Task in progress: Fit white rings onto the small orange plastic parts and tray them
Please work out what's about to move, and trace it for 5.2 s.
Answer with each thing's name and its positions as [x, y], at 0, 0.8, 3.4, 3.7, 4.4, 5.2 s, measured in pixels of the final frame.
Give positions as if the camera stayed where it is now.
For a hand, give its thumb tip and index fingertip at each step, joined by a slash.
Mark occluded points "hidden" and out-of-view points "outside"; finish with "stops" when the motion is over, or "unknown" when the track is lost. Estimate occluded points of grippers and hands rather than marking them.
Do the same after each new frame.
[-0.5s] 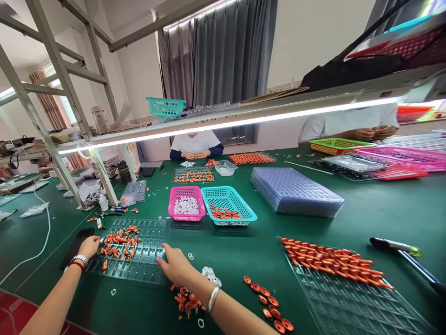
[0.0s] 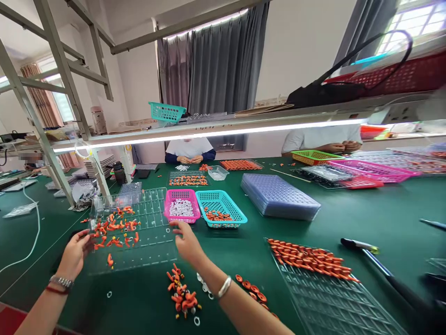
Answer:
clear plastic grid tray: [132, 229] [156, 220] hidden [30, 241] hidden hidden
bunch of small orange plastic parts: [114, 230] [158, 271] stops
orange earbud-shaped plastic housing: hidden hidden hidden hidden [179, 258] [188, 254]
left hand: [90, 231]/[91, 229] [122, 238]/[120, 231] unknown
right hand: [168, 231]/[168, 224] [197, 225]/[194, 213] unknown

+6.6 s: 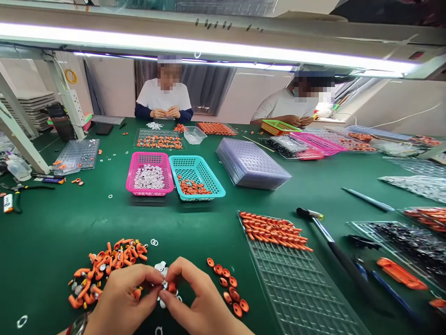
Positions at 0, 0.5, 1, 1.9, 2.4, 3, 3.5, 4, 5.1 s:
orange earbud-shaped plastic housing: [170, 286] [175, 282] [178, 283] [167, 286] [165, 286] [186, 249] [186, 252] [183, 281] [179, 282]
left hand: [155, 287]/[166, 286] [154, 284]/[159, 273] [157, 284]/[163, 290] [152, 291]/[157, 301] [152, 295]/[156, 306] [160, 285]/[178, 288] [157, 261]/[160, 270] [160, 272]/[164, 274] [162, 282]/[169, 272]
right hand: [165, 293]/[166, 290] [172, 286]/[168, 291] [171, 279]/[174, 290] [159, 286]/[169, 296] [158, 294]/[169, 300] [188, 244]/[189, 254] [186, 248]/[187, 256] [167, 276]/[177, 284] [165, 279]/[176, 287]

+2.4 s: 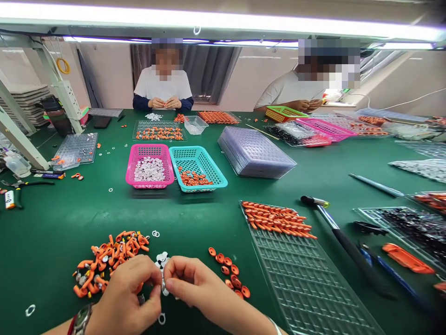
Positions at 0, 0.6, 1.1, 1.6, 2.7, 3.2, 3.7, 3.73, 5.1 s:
orange earbud-shaped plastic housing: [166, 276] [187, 240] [187, 244] [184, 272] [180, 272] [175, 277] stops
left hand: [154, 286]/[158, 296] [162, 275]/[179, 277] [159, 253]/[162, 260] [161, 264]/[166, 265] [164, 272]/[170, 263] [166, 282]/[169, 279] [165, 281]/[170, 280] [165, 281]/[170, 280] [159, 278]/[166, 253]
right hand: [159, 284]/[170, 290] [188, 235]/[190, 245] [187, 239]/[188, 247] [168, 267]/[178, 275] [166, 270]/[178, 277] [164, 276]/[175, 283] [165, 277]/[175, 284] [165, 277]/[175, 284] [166, 278]/[167, 281]

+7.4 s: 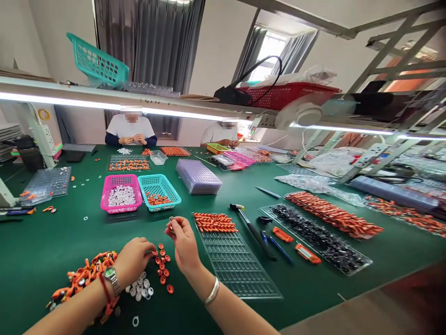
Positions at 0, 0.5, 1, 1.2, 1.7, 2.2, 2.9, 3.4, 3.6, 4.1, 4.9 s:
orange earbud-shaped plastic housing: [170, 226] [166, 238] [154, 260] [153, 263] [154, 269] [154, 270] [154, 271] [152, 274] [150, 274] [152, 268] [156, 270]
small orange oval cap: [155, 252] [161, 242] hidden hidden hidden hidden hidden hidden hidden hidden hidden
left hand: [152, 253]/[156, 254] [168, 241]/[167, 233] [151, 268]/[152, 261] [151, 269]/[153, 263] [148, 274]/[150, 265] [147, 272]/[152, 269] [147, 276]/[152, 272] [145, 277]/[153, 273] [146, 279]/[153, 274] stops
right hand: [172, 219]/[171, 223] [165, 232]/[168, 237] [150, 261]/[153, 262] [148, 264]/[152, 265] [152, 269]/[155, 273] [152, 270]/[155, 274] [151, 273]/[155, 277] [146, 273]/[150, 274] [146, 274]/[150, 277] [147, 268]/[151, 269] [152, 270]/[156, 275]

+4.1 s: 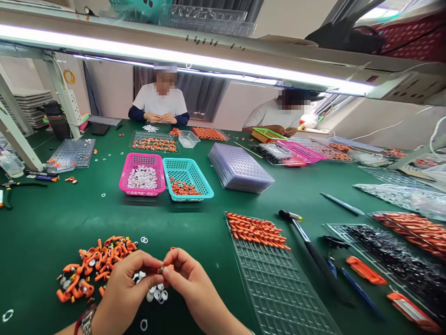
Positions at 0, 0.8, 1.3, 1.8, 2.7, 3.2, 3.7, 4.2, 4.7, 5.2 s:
orange earbud-shaped plastic housing: [167, 269] [171, 271] [172, 273] [172, 274] [171, 273] [171, 275] [169, 276] [164, 276] [164, 270] [162, 280]
left hand: [161, 274]/[166, 272] [160, 275]/[163, 273] [160, 277]/[164, 274] [159, 277]/[162, 276] [158, 276]/[161, 275] [160, 275]/[164, 277] [161, 278]/[169, 280] [160, 278]/[167, 281] [161, 273]/[163, 271] [168, 285]/[162, 281]
right hand: [161, 269]/[166, 268] [167, 270]/[171, 277] [166, 272]/[171, 278] [165, 275]/[171, 279] [162, 274]/[170, 279] [160, 276]/[171, 279] [161, 277]/[164, 278] [159, 271]/[164, 276] [163, 267]/[165, 273] [163, 282]/[154, 279]

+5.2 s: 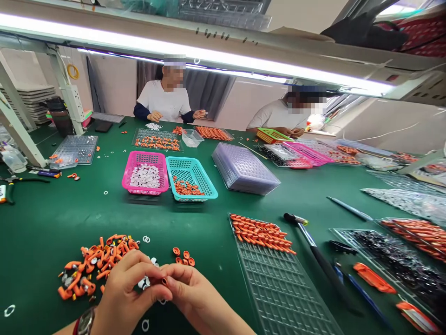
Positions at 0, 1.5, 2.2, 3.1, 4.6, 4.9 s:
orange earbud-shaped plastic housing: [164, 281] [163, 297] [163, 295] [162, 290] [172, 271] [171, 273]
left hand: [171, 287]/[165, 281] [159, 281]/[167, 281] [156, 278]/[167, 282] [168, 287]/[170, 294] [159, 274]/[163, 280] [160, 276]/[163, 281]
right hand: [166, 283]/[156, 280] [170, 285]/[168, 279] [169, 283]/[169, 279] [162, 293]/[164, 295] [162, 279]/[169, 271] [164, 278]/[169, 275]

